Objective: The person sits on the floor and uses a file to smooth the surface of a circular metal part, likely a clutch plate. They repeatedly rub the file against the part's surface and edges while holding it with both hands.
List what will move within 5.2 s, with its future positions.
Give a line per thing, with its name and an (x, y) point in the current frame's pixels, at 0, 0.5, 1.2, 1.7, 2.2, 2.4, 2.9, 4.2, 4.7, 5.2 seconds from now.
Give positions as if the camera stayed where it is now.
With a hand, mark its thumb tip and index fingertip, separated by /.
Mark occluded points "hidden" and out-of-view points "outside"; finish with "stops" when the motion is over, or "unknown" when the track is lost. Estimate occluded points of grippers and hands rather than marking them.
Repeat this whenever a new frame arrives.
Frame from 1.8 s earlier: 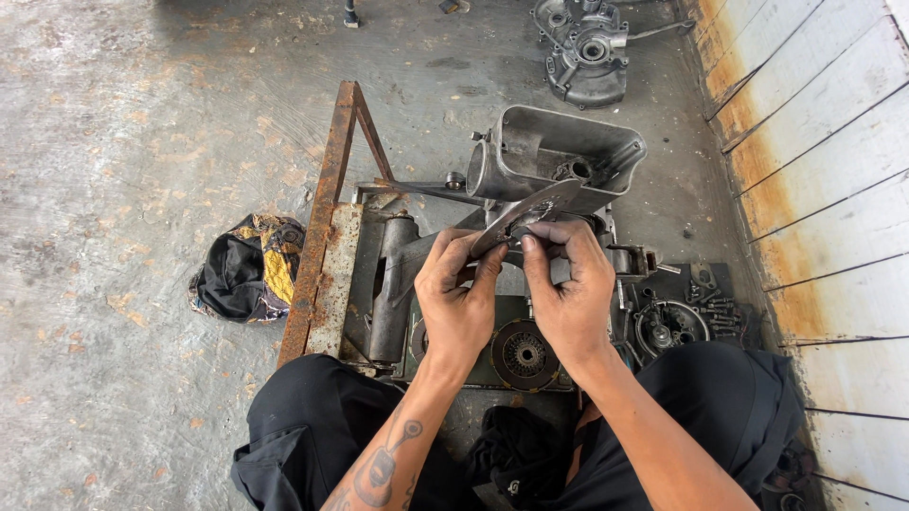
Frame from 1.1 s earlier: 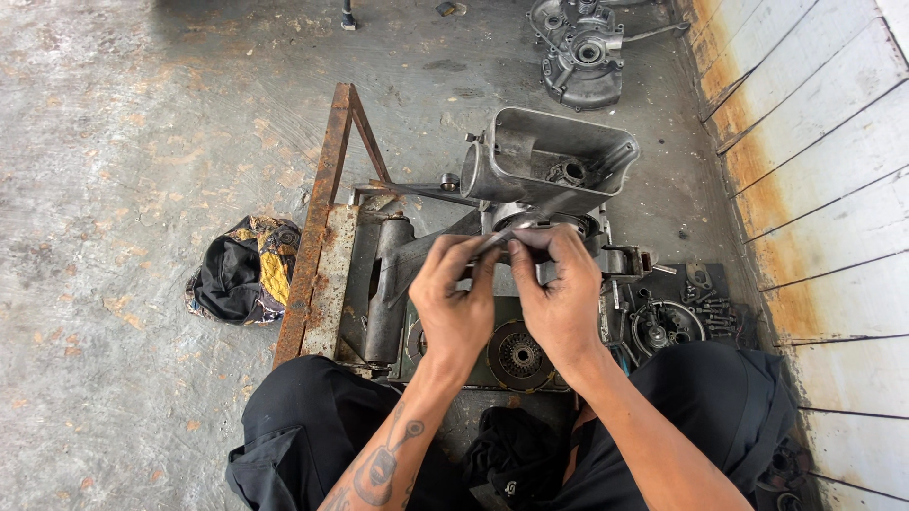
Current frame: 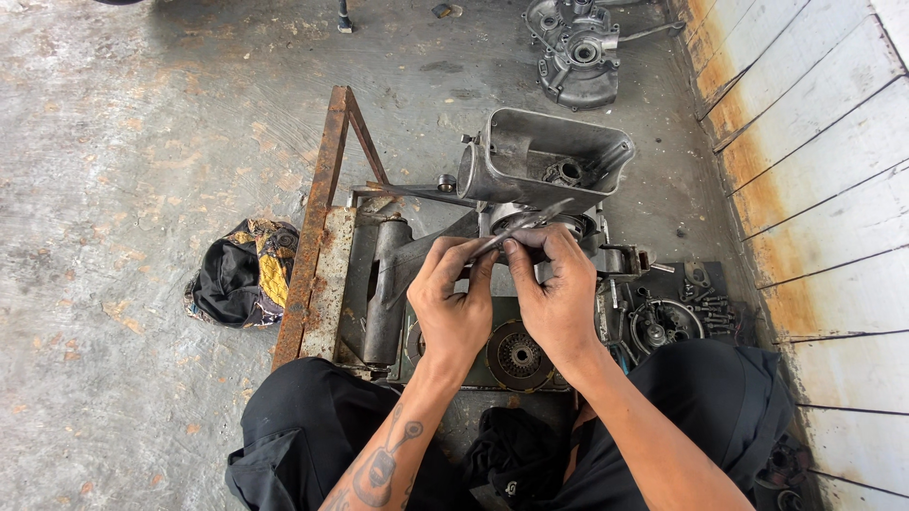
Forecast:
toothed metal clutch plate: (521, 227) (511, 224) (517, 232) (505, 215) (514, 212) (512, 209) (508, 215) (509, 219) (498, 213) (500, 209)
small dark abrasive piece: hidden hidden hidden (512, 230) (534, 233) (532, 230) (517, 230) hidden (514, 234) (525, 229)
left hand: (491, 248)/(492, 243) (485, 246)/(484, 242) (489, 249)/(489, 246) (493, 244)/(485, 241) (495, 245)/(486, 236) (495, 247)/(485, 240) (485, 242)/(478, 242) (484, 246)/(485, 240) (477, 240)/(470, 242) (486, 239)/(475, 244)
right hand: (509, 241)/(511, 241) (510, 245)/(507, 241) (512, 243)/(507, 239) (526, 237)/(522, 236) (542, 232)/(537, 231) (538, 230)/(536, 229) (532, 233)/(528, 226) (505, 241)/(507, 240) (521, 238)/(517, 230) (536, 234)/(531, 230)

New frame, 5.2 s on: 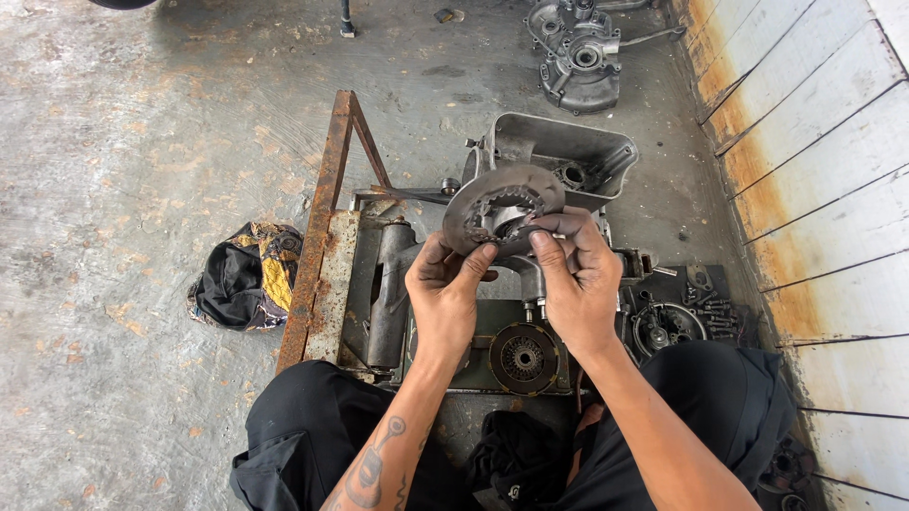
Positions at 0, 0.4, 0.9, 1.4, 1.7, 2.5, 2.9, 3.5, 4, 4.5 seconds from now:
toothed metal clutch plate: (504, 212) (513, 213) (504, 209) (518, 220) (524, 229) (516, 223) (520, 214) (517, 212) (522, 221) (522, 221)
small dark abrasive piece: (530, 231) (541, 230) (512, 236) (509, 238) (516, 236) (534, 229) (541, 236) (538, 235) (518, 238) hidden
left hand: (490, 242)/(480, 246) (499, 247)/(487, 244) (489, 242)/(482, 238) (488, 245)/(487, 242) (488, 249)/(491, 242) (488, 245)/(487, 242) (507, 251)/(499, 245) (502, 247)/(499, 234) (494, 247)/(491, 240) (490, 246)/(492, 240)
right hand: (540, 237)/(535, 233) (547, 229)/(544, 225) (520, 239)/(522, 234) (517, 240)/(520, 238) (513, 240)/(515, 241) (538, 237)/(535, 233) (550, 235)/(543, 234) (551, 232)/(550, 233) (527, 244)/(528, 237) (519, 245)/(515, 243)

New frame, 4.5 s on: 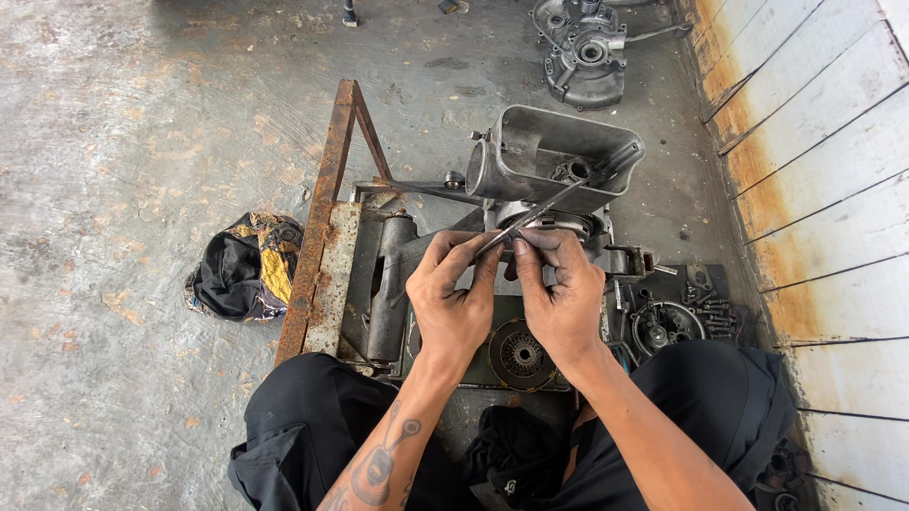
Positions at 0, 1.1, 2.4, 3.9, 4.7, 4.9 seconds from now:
small dark abrasive piece: hidden hidden hidden (552, 242) (518, 234) (516, 236)
left hand: (496, 241)/(498, 235) (496, 240)/(493, 234) (492, 240)/(489, 234) (516, 249)/(512, 236) (502, 242)/(497, 231) (500, 243)/(498, 232)
right hand: (524, 241)/(521, 238) (521, 243)/(518, 239) (521, 241)/(515, 242) (560, 238)/(553, 240) (528, 240)/(527, 237) (523, 239)/(519, 238)

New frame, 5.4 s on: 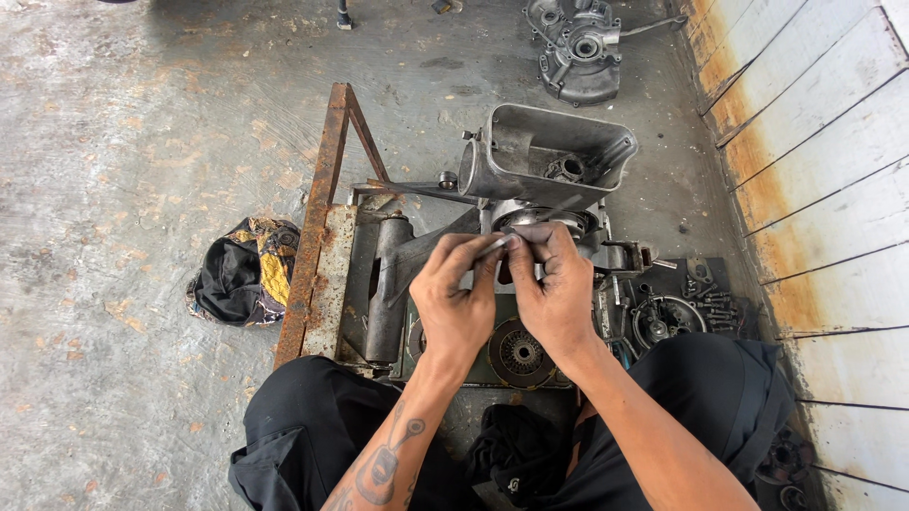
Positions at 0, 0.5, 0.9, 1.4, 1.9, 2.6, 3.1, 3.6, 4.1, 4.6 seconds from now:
toothed metal clutch plate: (520, 227) (499, 209) (502, 208) (511, 205) (509, 209) (522, 225) (506, 210) (505, 206) stops
small dark abrasive piece: (508, 231) (508, 229) (517, 234) (529, 230) (515, 229) (506, 233) (500, 236) (523, 231) (539, 230) (526, 225)
left hand: (496, 243)/(502, 238) (478, 234)/(474, 227) (491, 237)/(483, 228) (498, 239)/(491, 232) (492, 237)/(487, 231) (493, 241)/(496, 233) (485, 238)/(483, 231) (494, 238)/(485, 232) (499, 240)/(494, 229) (484, 235)/(484, 225)
right hand: (523, 241)/(517, 239) (516, 243)/(509, 239) (523, 237)/(516, 233) (539, 229)/(531, 231) (524, 235)/(524, 225) (518, 240)/(512, 238) (515, 241)/(507, 237) (528, 233)/(518, 226) (544, 227)/(533, 228) (539, 230)/(534, 221)

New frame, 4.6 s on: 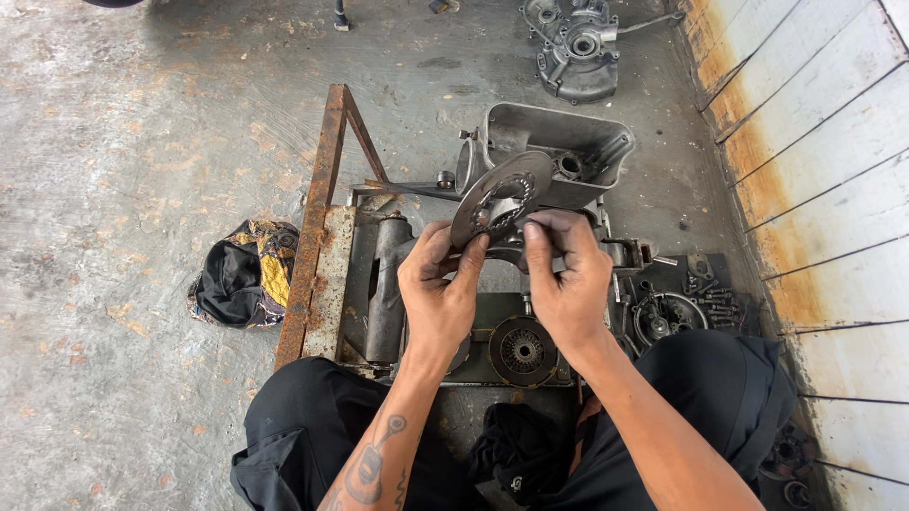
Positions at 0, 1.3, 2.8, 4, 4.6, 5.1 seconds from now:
toothed metal clutch plate: (501, 202) (510, 209) (514, 200) (514, 212) stops
small dark abrasive piece: (523, 224) (506, 229) (545, 234) (505, 233) stops
left hand: (481, 235)/(481, 225) (484, 238)/(485, 228) (506, 246)/(499, 233) (486, 242)/(486, 232) (492, 244)/(495, 236) (486, 240)/(486, 230)
right hand: (535, 229)/(530, 220) (518, 234)/(512, 231) (556, 227)/(543, 232) (514, 241)/(510, 234) stops

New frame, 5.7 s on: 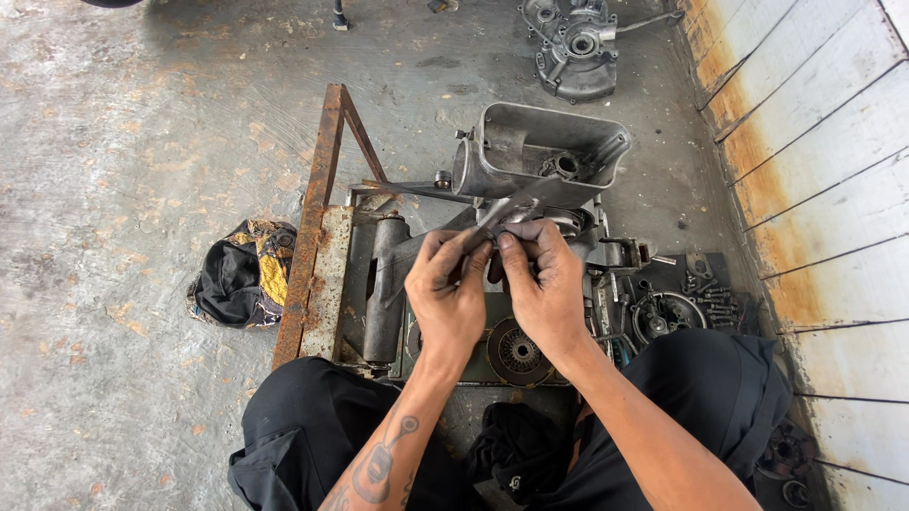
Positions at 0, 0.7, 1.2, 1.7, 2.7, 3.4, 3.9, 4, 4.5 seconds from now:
toothed metal clutch plate: (508, 214) (511, 211) (524, 222) (491, 204) (513, 205) (523, 220) (509, 209) stops

